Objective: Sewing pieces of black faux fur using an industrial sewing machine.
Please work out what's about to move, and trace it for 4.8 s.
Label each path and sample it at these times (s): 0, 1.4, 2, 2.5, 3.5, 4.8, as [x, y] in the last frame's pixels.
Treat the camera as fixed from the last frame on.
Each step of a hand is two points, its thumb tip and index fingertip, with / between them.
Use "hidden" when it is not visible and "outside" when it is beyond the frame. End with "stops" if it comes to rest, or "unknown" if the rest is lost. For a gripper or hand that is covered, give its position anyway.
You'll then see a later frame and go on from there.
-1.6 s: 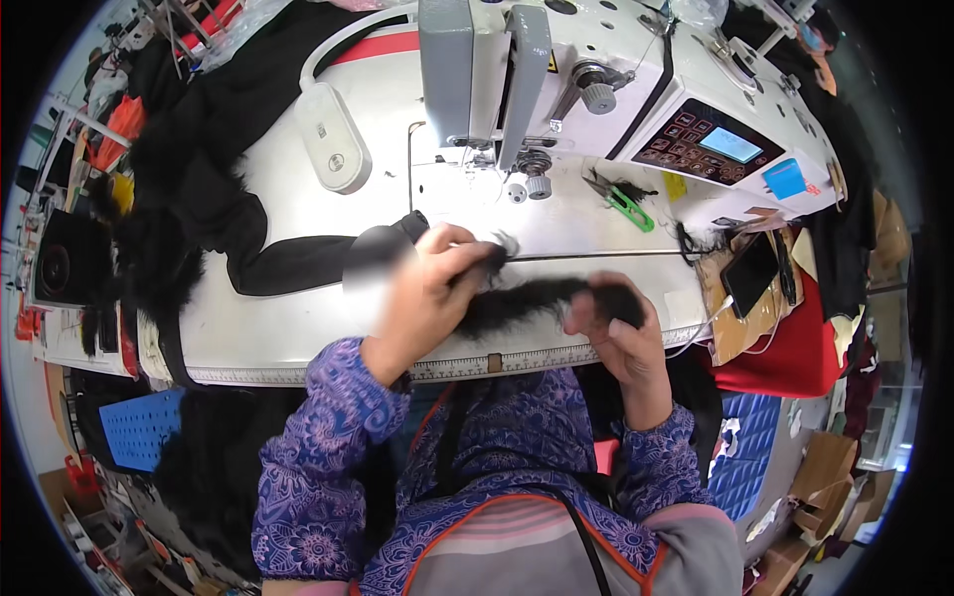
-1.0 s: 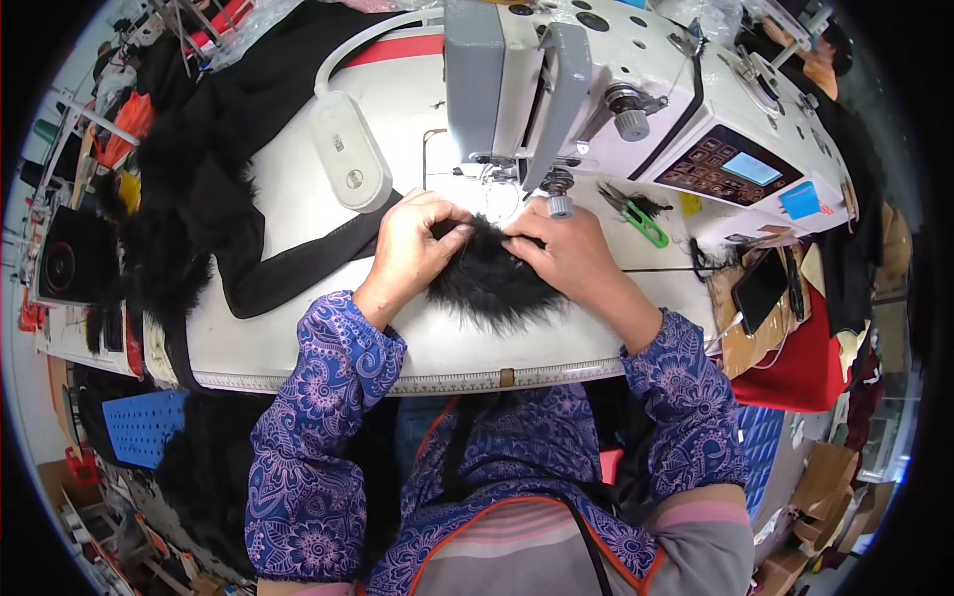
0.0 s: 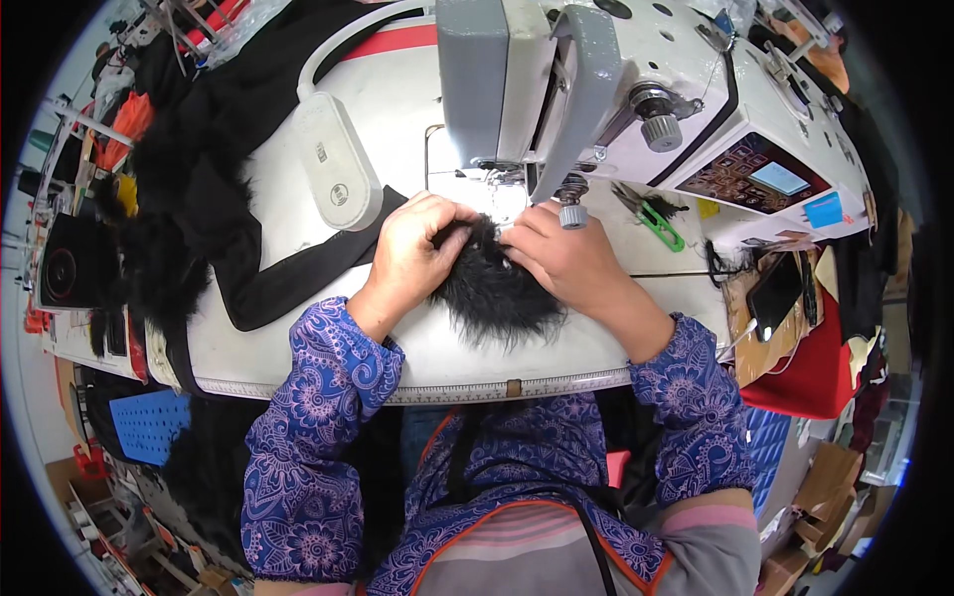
black faux fur strip: [496, 291] [504, 269] stops
left hand: [464, 234]/[468, 221] [481, 211]/[480, 198] [477, 203]/[477, 193] [478, 200]/[476, 193] [476, 206]/[480, 198] [478, 196]/[476, 188]
right hand: [513, 255]/[517, 246] [505, 207]/[507, 194] [502, 202]/[507, 181] [502, 201]/[507, 181] [502, 210]/[509, 192] [501, 192]/[515, 188]

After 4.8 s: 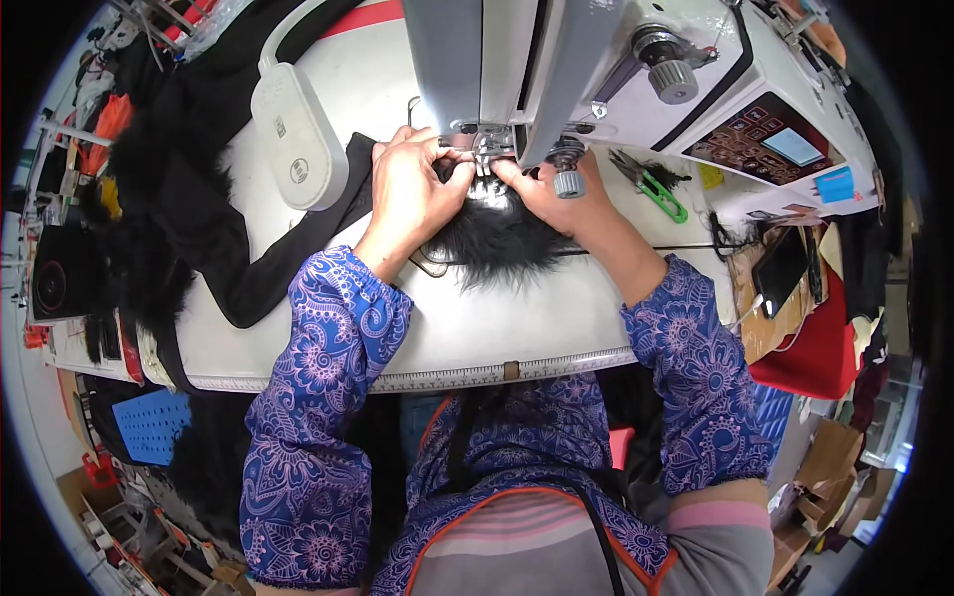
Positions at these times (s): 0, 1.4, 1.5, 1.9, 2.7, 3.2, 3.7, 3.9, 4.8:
black faux fur strip: [499, 238] [498, 383] [490, 390] [430, 320] [400, 307] [403, 274] [407, 282] [419, 269] [390, 265]
black long-sleeved garment: [236, 276] [245, 240] [243, 241] [242, 242] [231, 234] [230, 238] [220, 233] [226, 239] [206, 222]
left hand: [466, 169]/[464, 160] [401, 279]/[392, 264] [407, 295]/[397, 281] [430, 333]/[413, 291] [385, 300]/[401, 277] [422, 351]/[402, 314] [336, 266]/[340, 233] [417, 328]/[405, 261] [355, 242]/[365, 243]
right hand: [491, 164]/[506, 160] [531, 351]/[516, 325] [521, 369]/[508, 341] [475, 319]/[482, 301] [459, 331]/[411, 330] [451, 314]/[436, 303] [441, 347]/[429, 336] [435, 322]/[428, 307] [425, 310]/[419, 283]

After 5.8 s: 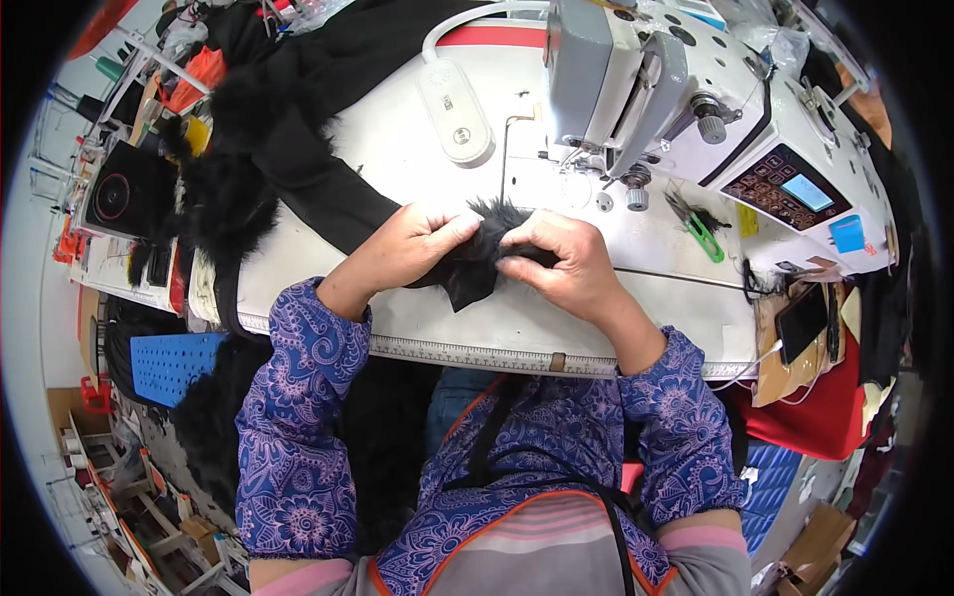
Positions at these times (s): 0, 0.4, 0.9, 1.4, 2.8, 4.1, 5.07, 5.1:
black faux fur strip: [496, 235] [488, 228] [486, 221] [495, 237] [501, 228] [500, 224] [546, 215] [548, 214]
black long-sleeved garment: [313, 179] [314, 178] [315, 180] [310, 175] [310, 183] [323, 127] [359, 116] [361, 116]
left hand: [476, 234]/[478, 242] [484, 259]/[489, 241] [489, 272]/[493, 247] [469, 230]/[472, 234] [490, 261]/[494, 246] [473, 211]/[474, 193] [539, 190]/[548, 176] [539, 192]/[547, 175]
right hand: [503, 264]/[509, 243] [506, 261]/[514, 243] [505, 257]/[513, 234] [507, 280]/[514, 258] [518, 265]/[507, 240] [536, 261]/[531, 243] [580, 229]/[570, 212] [580, 229]/[570, 211]

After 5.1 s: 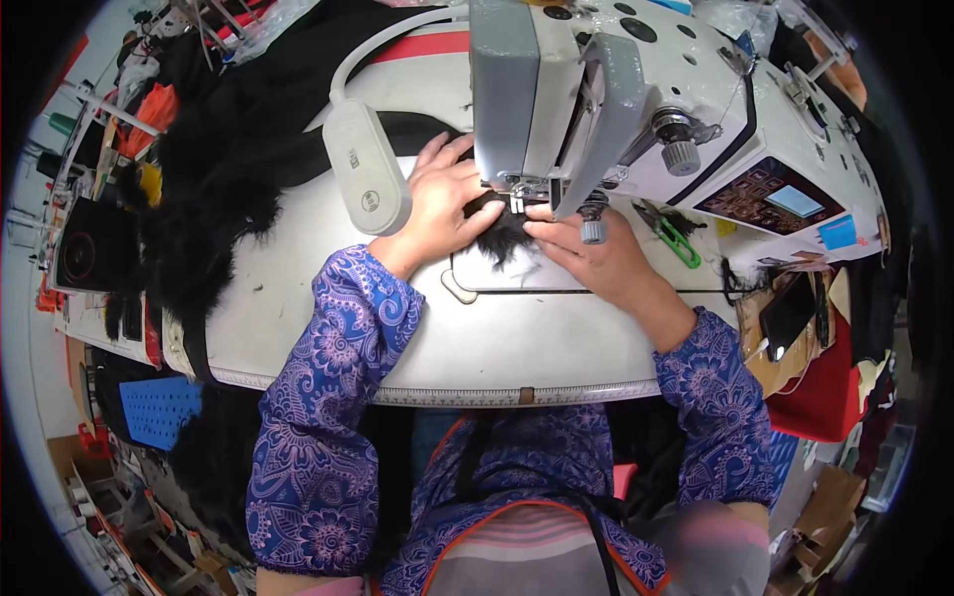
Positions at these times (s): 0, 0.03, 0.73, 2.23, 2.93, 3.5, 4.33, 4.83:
black faux fur strip: [504, 235] [505, 235] [510, 234] [505, 219] [521, 260] [525, 257] [512, 241] [514, 236]
black long-sleeved garment: [295, 155] [297, 156] [288, 149] [284, 146] [288, 167] stops
left hand: [494, 210]/[503, 192] [494, 212]/[501, 193] [473, 241]/[498, 225] [475, 228]/[485, 210] [486, 259]/[500, 244] [488, 268]/[507, 252] [475, 237]/[498, 223] [475, 238]/[493, 223]
right hand: [541, 247]/[529, 230] [541, 248]/[529, 230] [541, 246]/[540, 238] [556, 238]/[564, 240] [547, 247]/[544, 239] [552, 249]/[538, 235] [571, 246]/[537, 231] [567, 248]/[540, 225]

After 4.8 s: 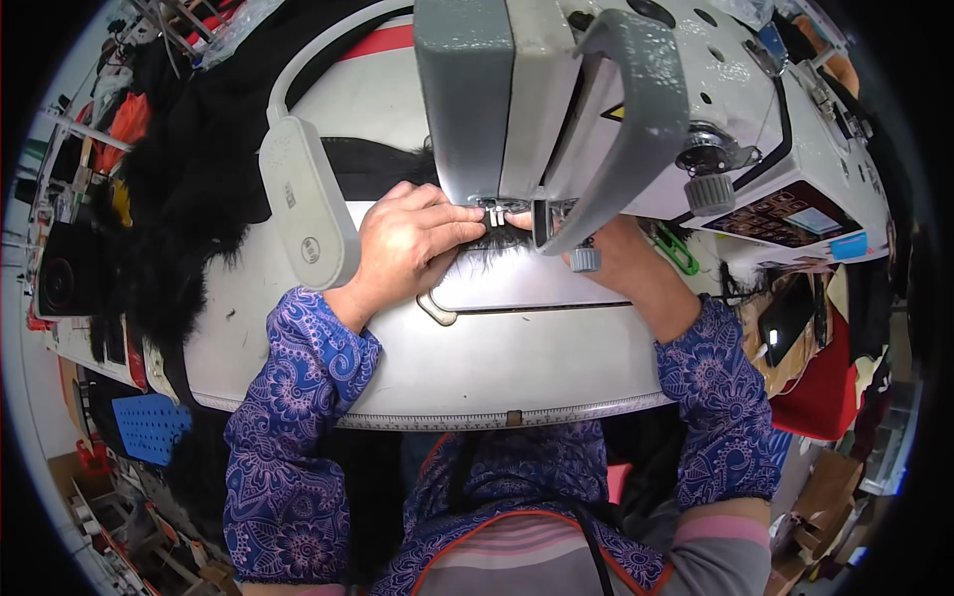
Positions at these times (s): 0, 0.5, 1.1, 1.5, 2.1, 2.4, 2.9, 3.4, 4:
black faux fur strip: [496, 243] [504, 267] [508, 279] [506, 275] [507, 280] [501, 275] [498, 273] [490, 260] [484, 258]
left hand: [454, 248]/[472, 231] [470, 270]/[480, 256] [474, 268]/[488, 255] [483, 256]/[493, 241] [478, 275]/[489, 263] [464, 278]/[483, 263] [448, 286]/[482, 260] [455, 303]/[488, 284] [448, 239]/[464, 196]
right hand: [554, 252]/[525, 228] [532, 250]/[527, 242] [528, 265]/[520, 249] [533, 262]/[520, 245] [527, 261]/[515, 254] [530, 267]/[512, 263] [526, 262]/[521, 254] [544, 274]/[524, 262] [541, 275]/[521, 259]

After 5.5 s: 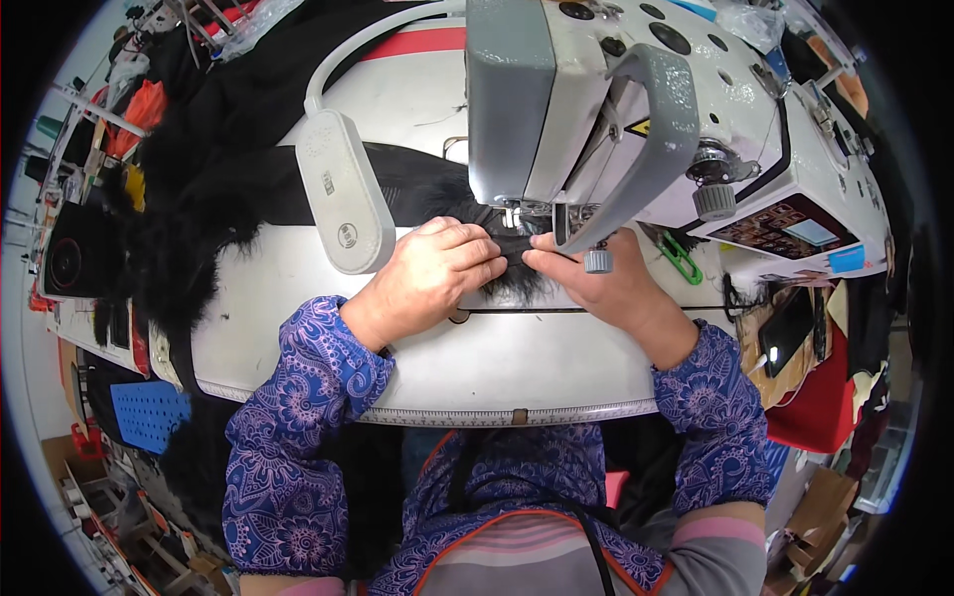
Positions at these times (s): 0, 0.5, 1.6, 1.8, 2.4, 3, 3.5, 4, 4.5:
black faux fur strip: [513, 271] [506, 254] [511, 252] [511, 252] [512, 247] [512, 270] stops
left hand: [467, 289]/[496, 266] [466, 253]/[489, 241] [471, 254]/[493, 224] [473, 254]/[494, 223] [466, 238]/[484, 216] [477, 273]/[490, 261] [467, 277]/[489, 263] [458, 289]/[492, 267] [475, 270]/[494, 244]
right hand: [542, 269]/[531, 259] [550, 250]/[546, 245] [565, 252]/[547, 247] [562, 252]/[551, 249] [572, 253]/[555, 245] [535, 256]/[540, 246] [532, 261]/[548, 257] [546, 263]/[535, 255] [551, 265]/[530, 246]

